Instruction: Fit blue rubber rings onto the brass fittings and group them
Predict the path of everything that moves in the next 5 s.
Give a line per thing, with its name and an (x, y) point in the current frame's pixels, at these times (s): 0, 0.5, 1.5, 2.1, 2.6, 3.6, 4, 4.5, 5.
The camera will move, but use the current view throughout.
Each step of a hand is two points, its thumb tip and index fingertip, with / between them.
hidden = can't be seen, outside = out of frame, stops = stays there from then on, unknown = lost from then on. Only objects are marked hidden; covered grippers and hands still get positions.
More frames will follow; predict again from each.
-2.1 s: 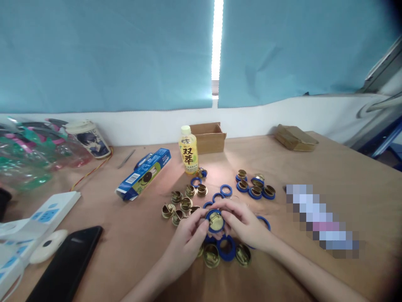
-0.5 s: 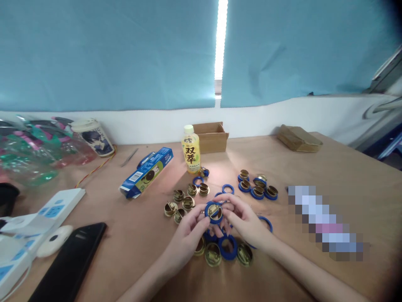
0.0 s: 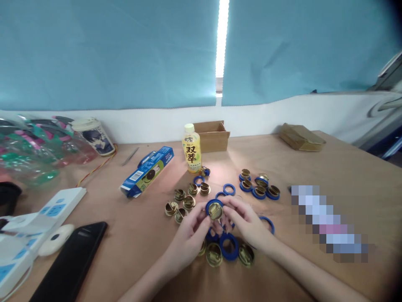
blue rubber ring: (215, 209) (214, 207) (212, 211) (209, 212) (209, 216) stops
left hand: (214, 215)/(221, 207) (212, 214)/(220, 210) (210, 218)/(214, 212) (213, 218)/(208, 197) (216, 224)/(210, 206) (218, 225)/(213, 208) stops
right hand: (221, 205)/(216, 208) (221, 206)/(213, 209) (223, 218)/(213, 211) (221, 222)/(212, 212) (239, 191)/(239, 194) (237, 209)/(239, 208) (236, 209)/(238, 206) (233, 205)/(242, 209) (230, 211)/(235, 206)

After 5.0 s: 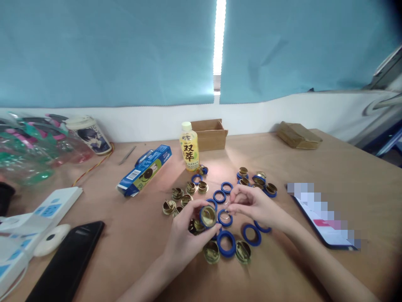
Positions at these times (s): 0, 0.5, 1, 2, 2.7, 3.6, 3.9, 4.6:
round brass fitting: (209, 216) (213, 221) (214, 222) (214, 222) (215, 222) (213, 219) (214, 223) (213, 216)
left hand: (215, 224)/(209, 209) (217, 226)/(213, 210) (211, 227)/(217, 211) (211, 226)/(215, 211) (211, 224)/(215, 211) (216, 229)/(219, 212) (219, 232)/(218, 215) (216, 225)/(214, 205)
right hand: (228, 209)/(232, 204) (224, 205)/(229, 216) (219, 214)/(223, 223) (215, 218)/(220, 221) (213, 218)/(220, 220) (213, 211)/(219, 219) (214, 219)/(221, 221) (217, 212)/(220, 215)

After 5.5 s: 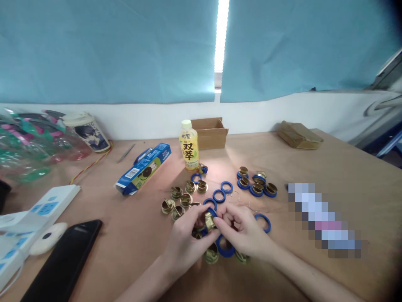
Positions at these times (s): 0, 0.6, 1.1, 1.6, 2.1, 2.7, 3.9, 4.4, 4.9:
blue rubber ring: (210, 219) (213, 226) (208, 219) (209, 218) (237, 179) (229, 174) (232, 178) stops
round brass fitting: (210, 221) (213, 225) (209, 218) (210, 217) (239, 180) (230, 173) stops
left hand: (215, 225)/(213, 209) (215, 229)/(216, 209) (214, 225)/(212, 206) (213, 224)/(211, 206) (211, 222)/(217, 212) (213, 226)/(221, 222) (193, 209)/(201, 206) (193, 204)/(197, 205) (192, 198)/(195, 198)
right hand: (214, 219)/(222, 227) (219, 209)/(220, 221) (222, 199)/(218, 207) (216, 215)/(215, 217) (245, 178)/(242, 182) (234, 182)/(229, 176) (229, 193)/(223, 195) (231, 190)/(226, 190) (238, 179)/(235, 184)

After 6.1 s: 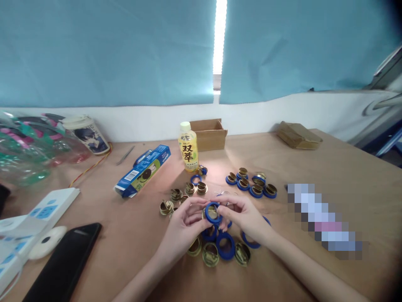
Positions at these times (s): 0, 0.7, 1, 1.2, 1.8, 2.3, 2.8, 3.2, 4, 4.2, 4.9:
left hand: (215, 220)/(206, 206) (209, 212)/(207, 199) (209, 212)/(206, 201) (208, 213)/(206, 201) (212, 215)/(209, 204) (208, 212)/(207, 206) (211, 212)/(207, 210) (214, 216)/(209, 204) (211, 215)/(207, 201) (212, 212)/(214, 210) (206, 208)/(209, 202)
right hand: (217, 209)/(210, 203) (215, 210)/(207, 201) (216, 209)/(207, 200) (218, 206)/(207, 201) (218, 205)/(213, 199) (218, 212)/(209, 209) (216, 210)/(211, 208) (219, 202)/(218, 200) (218, 217)/(219, 203) (220, 220)/(219, 203) (218, 208)/(212, 208)

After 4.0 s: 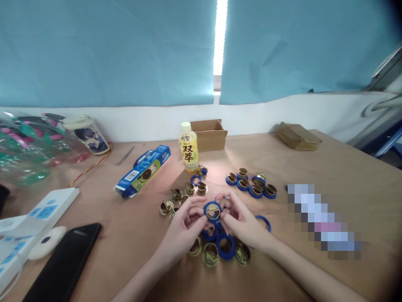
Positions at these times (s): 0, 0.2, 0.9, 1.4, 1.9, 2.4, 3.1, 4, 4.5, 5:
blue rubber ring: (212, 211) (213, 212) (210, 206) (205, 211) (208, 215) (208, 216) (209, 216) (208, 216) (209, 219) (209, 220)
round brass fitting: (213, 211) (214, 214) (210, 212) (205, 208) (208, 214) (208, 213) (209, 214) (209, 216) (211, 218) (211, 219)
left hand: (212, 214)/(208, 201) (213, 212)/(215, 210) (206, 208)/(209, 202) (211, 217)/(209, 198) (216, 225)/(212, 202) (215, 224)/(214, 202) (216, 225)/(214, 203) (214, 226)/(210, 206) (215, 226)/(213, 208) (214, 226)/(215, 208)
right hand: (219, 217)/(219, 203) (220, 220)/(219, 203) (218, 208)/(212, 208) (217, 219)/(209, 212) (232, 198)/(232, 194) (228, 195)/(229, 197) (232, 186)/(234, 191) (222, 199)/(226, 208) (219, 208)/(220, 215) (216, 214)/(216, 219)

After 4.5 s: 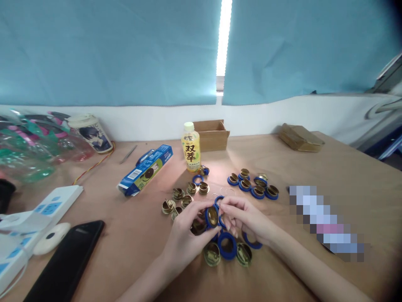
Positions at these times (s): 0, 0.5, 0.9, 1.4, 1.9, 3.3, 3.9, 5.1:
blue rubber ring: (211, 218) (211, 219) (211, 219) (213, 221) (214, 224) (215, 220) (214, 221) (216, 225)
round brass fitting: (213, 217) (214, 218) (213, 219) (215, 220) (216, 224) (217, 219) (216, 220) (216, 226)
right hand: (221, 207)/(222, 215) (218, 213)/(218, 218) (217, 214)/(221, 218) (214, 218)/(223, 219) (213, 217)/(224, 221) (215, 209)/(221, 216) (219, 222)/(222, 231) (218, 207)/(218, 222)

